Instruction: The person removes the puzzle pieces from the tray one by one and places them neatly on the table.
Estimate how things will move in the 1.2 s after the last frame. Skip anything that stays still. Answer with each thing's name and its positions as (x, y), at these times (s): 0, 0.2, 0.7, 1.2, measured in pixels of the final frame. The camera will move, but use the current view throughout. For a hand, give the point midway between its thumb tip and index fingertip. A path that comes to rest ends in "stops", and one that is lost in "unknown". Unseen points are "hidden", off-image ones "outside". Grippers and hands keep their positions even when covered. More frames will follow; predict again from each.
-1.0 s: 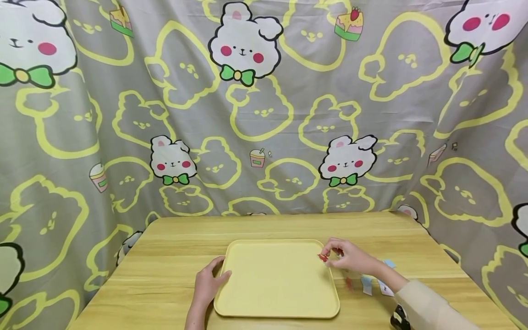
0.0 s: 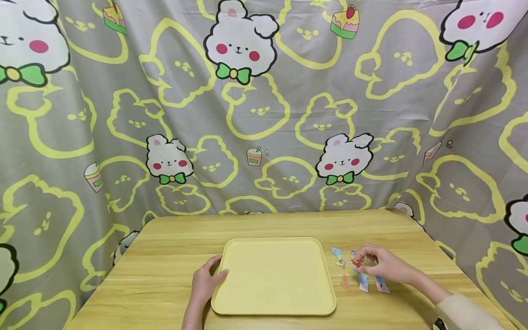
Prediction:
small red puzzle piece: (356, 263) (365, 265) (382, 270) (394, 273)
right hand: (359, 268) (369, 270) (387, 276) (398, 279)

